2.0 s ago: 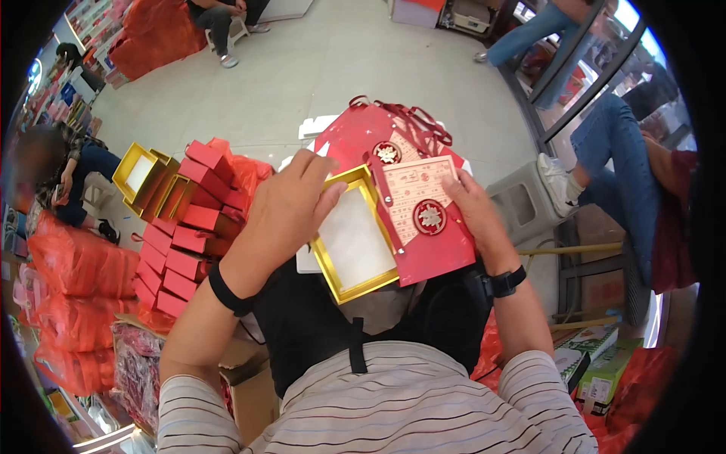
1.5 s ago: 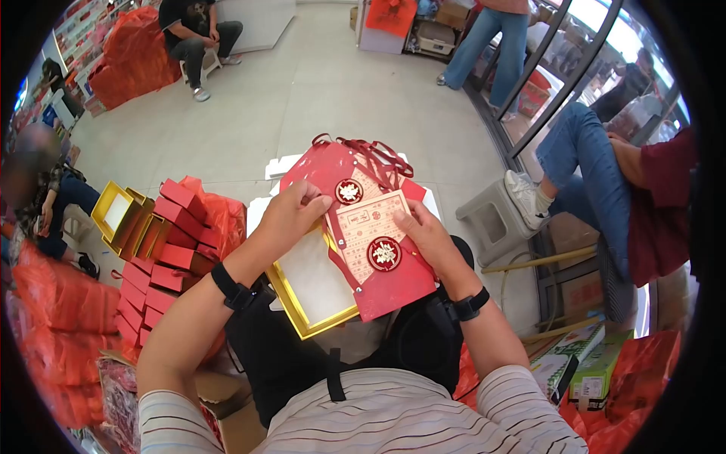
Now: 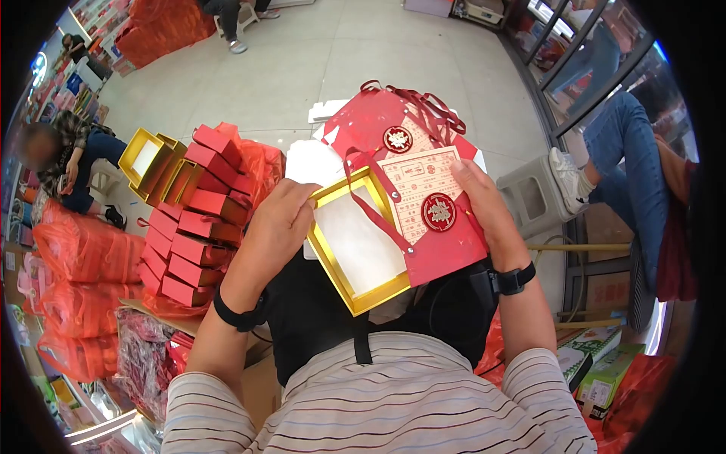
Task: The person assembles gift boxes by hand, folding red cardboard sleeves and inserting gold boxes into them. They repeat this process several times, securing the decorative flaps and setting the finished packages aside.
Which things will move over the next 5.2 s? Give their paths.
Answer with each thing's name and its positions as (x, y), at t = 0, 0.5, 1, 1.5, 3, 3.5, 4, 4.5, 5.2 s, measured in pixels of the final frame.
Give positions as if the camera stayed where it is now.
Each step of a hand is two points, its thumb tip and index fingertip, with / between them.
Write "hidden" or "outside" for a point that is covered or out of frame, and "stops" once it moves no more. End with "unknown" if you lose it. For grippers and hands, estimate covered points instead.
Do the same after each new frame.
red gift sleeve with ribbon handles: (433, 216) (435, 218) (431, 214) (399, 207) (226, 174) (233, 193) (224, 186) (220, 190) (227, 185)
gold inner box: (357, 241) (360, 244) (364, 225) hidden hidden hidden hidden hidden hidden
left hand: (308, 201)/(316, 190) (310, 200)/(318, 186) (326, 181)/(315, 159) (331, 195)/(351, 184) (220, 161)/(213, 145) (240, 196)/(225, 178) (235, 191)/(239, 176) (236, 203)/(242, 191) (348, 186)/(347, 173)
right hand: (458, 161)/(442, 162) (458, 162)/(438, 163) (461, 157)/(439, 158) (445, 150)/(421, 146) (389, 186)/(389, 166) (393, 184)/(390, 170) (395, 183)/(390, 168) (395, 184)/(392, 170) (471, 160)/(468, 157)

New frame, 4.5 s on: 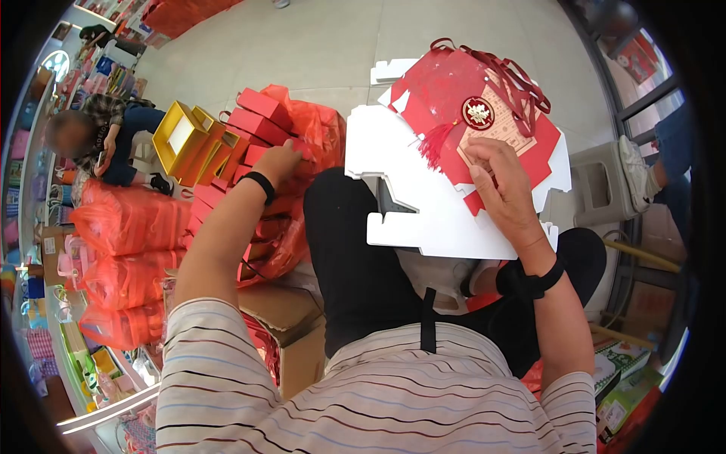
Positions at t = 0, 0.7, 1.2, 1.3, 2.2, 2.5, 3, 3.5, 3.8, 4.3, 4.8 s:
red gift sleeve with ribbon handles and tassel: (471, 112) (471, 112) (487, 126) (489, 134) (490, 157) (490, 156) (491, 145) (500, 166) (494, 215) (471, 227) (470, 183)
left hand: (289, 171)/(295, 158) (424, 169)/(421, 150) (457, 204)/(453, 169) (437, 170)/(431, 142) (386, 132)/(396, 133) (394, 147)/(399, 138) (433, 199)/(455, 177) (424, 212)/(420, 169) (444, 203)/(436, 166) (401, 152)/(388, 128) (444, 196)/(359, 137)
right hand: (477, 168)/(474, 151) (557, 148)/(554, 142) (538, 161)/(535, 164) (543, 167)/(537, 167) (554, 190)/(545, 187) (552, 187)/(544, 183) (557, 179)/(546, 172) (577, 171)/(590, 140) (534, 166)/(543, 123) (538, 171)/(527, 171) (555, 167)/(543, 168)

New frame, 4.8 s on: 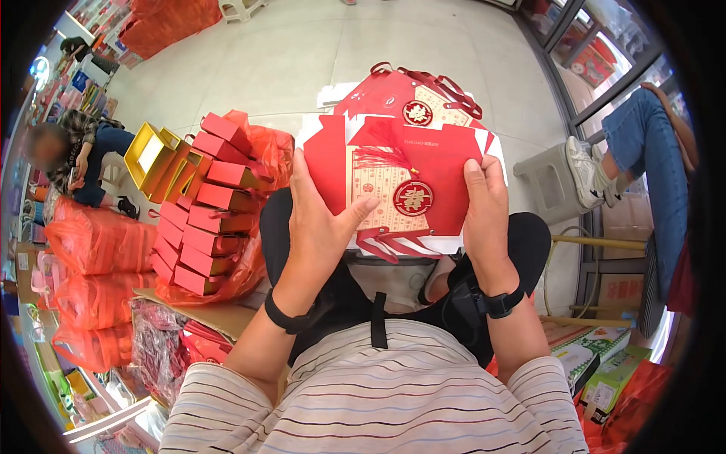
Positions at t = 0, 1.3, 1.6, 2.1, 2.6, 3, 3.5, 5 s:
red gift sleeve with ribbon handles and tassel: (391, 182) (389, 183) (404, 146) (383, 136) (389, 178) (399, 187) (410, 195) (409, 196)
left hand: (371, 196)/(298, 151) (322, 175)/(333, 166) (324, 156)/(301, 133) (347, 177)/(353, 152) (297, 170)/(321, 128) (337, 160)/(337, 132) (334, 174)/(336, 131) (337, 164)/(355, 152)
right hand: (473, 160)/(463, 164) (439, 187)/(437, 164) (456, 178)/(448, 168) (403, 222)/(415, 161) (473, 153)/(455, 128) (468, 168)/(453, 140) (516, 169)/(456, 141) (484, 166)/(455, 159)

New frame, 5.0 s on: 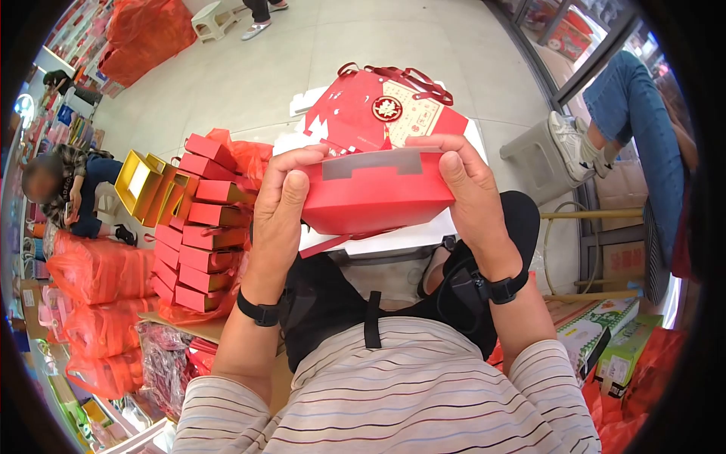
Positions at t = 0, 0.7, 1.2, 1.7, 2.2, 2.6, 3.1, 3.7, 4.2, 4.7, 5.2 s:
red gift sleeve with ribbon handles and tassel: (374, 191) (377, 197) (374, 204) (374, 204) (374, 206) (390, 203) (392, 205) (393, 196) (389, 198) (381, 199) (376, 200)
left hand: (299, 169)/(318, 155) (311, 175)/(330, 167) (328, 185)/(330, 177) (332, 188)/(330, 177) (328, 184)/(329, 171) (368, 222)/(372, 203) (370, 223)/(377, 208) (374, 214)/(350, 153) (333, 191)/(338, 168) (330, 189)/(336, 172) (335, 189)/(334, 176)
right hand: (446, 150)/(419, 147) (436, 165)/(418, 162) (426, 184)/(409, 173) (418, 185)/(408, 175) (418, 181)/(408, 173) (420, 181)/(409, 175) (422, 174)/(413, 177) (430, 166)/(416, 174) (430, 167)/(420, 174) (423, 165)/(414, 171) (421, 167)/(415, 171)

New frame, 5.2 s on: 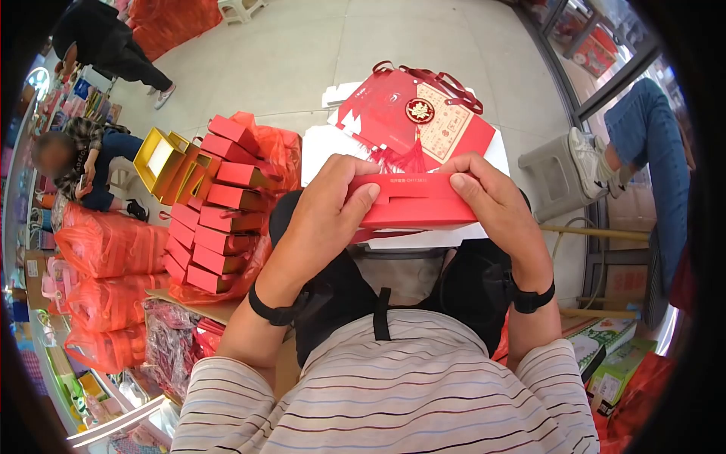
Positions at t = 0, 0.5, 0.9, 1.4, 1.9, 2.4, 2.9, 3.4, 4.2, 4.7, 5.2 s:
red gift sleeve with ribbon handles and tassel: (411, 201) (412, 205) (411, 205) (408, 205) (403, 206) (377, 169) (398, 146) (435, 151) (405, 164) (430, 154) (433, 172)
gold inner box: (157, 158) (157, 158) (157, 158) (157, 158) (157, 158) (157, 158) (157, 158) (157, 158) (157, 143) (306, 168) (328, 176)
left hand: (373, 186)/(372, 174) (377, 191)/(369, 178) (376, 189)/(371, 177) (334, 188)/(342, 139) (329, 194)/(337, 143) (371, 225)/(294, 148) (411, 253)/(426, 211) (332, 192)/(317, 152) (157, 175)/(155, 172) (259, 243)/(273, 226) (276, 256)/(299, 235)
right hand: (456, 175)/(449, 178) (455, 181)/(452, 180) (456, 182)/(453, 179) (467, 173)/(441, 160) (476, 161)/(442, 150) (505, 145)/(471, 137) (466, 146)/(419, 132) (471, 154)/(443, 139) (433, 181)/(422, 148) (476, 141)/(445, 134) (475, 145)/(443, 139)

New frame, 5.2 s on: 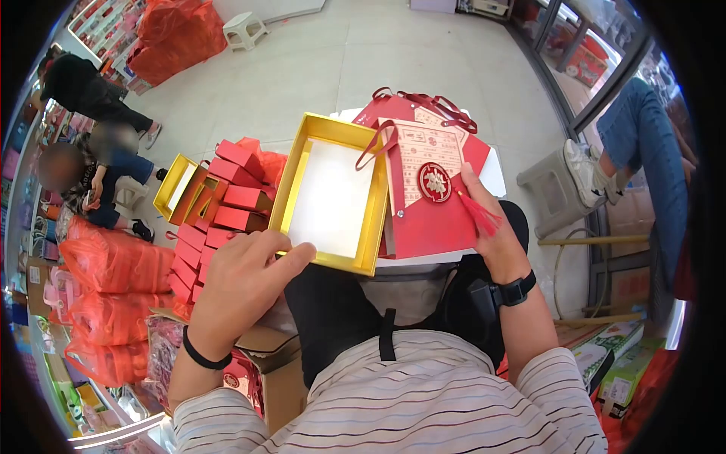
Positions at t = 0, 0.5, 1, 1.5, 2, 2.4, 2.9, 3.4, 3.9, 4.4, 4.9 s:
red gift sleeve with ribbon handles and tassel: (431, 190) (409, 187) (387, 198) (392, 196) (371, 192) (317, 185) (295, 178) (295, 225) (215, 151) (257, 165) (256, 167)
gold inner box: (332, 194) (342, 182) (312, 196) hidden hidden hidden hidden (244, 249) (198, 146) hidden hidden
left hand: (284, 269)/(306, 248) (324, 255)/(345, 231) (324, 218)/(324, 178) (350, 227)/(352, 193) (334, 229)/(327, 195) (276, 225)/(273, 195) (249, 220)/(265, 197) (256, 238)/(233, 185) (200, 175)/(178, 146) (256, 153)/(266, 143) (281, 166)/(284, 159)
right hand: (468, 161)/(439, 159) (449, 172)/(425, 171) (438, 177)/(411, 175) (445, 171)/(412, 171) (419, 171)/(395, 164) (357, 184)/(360, 171) (332, 188)/(341, 172) (345, 202)/(322, 221) (361, 200)/(360, 195) (364, 205)/(359, 198) (367, 205)/(361, 198)

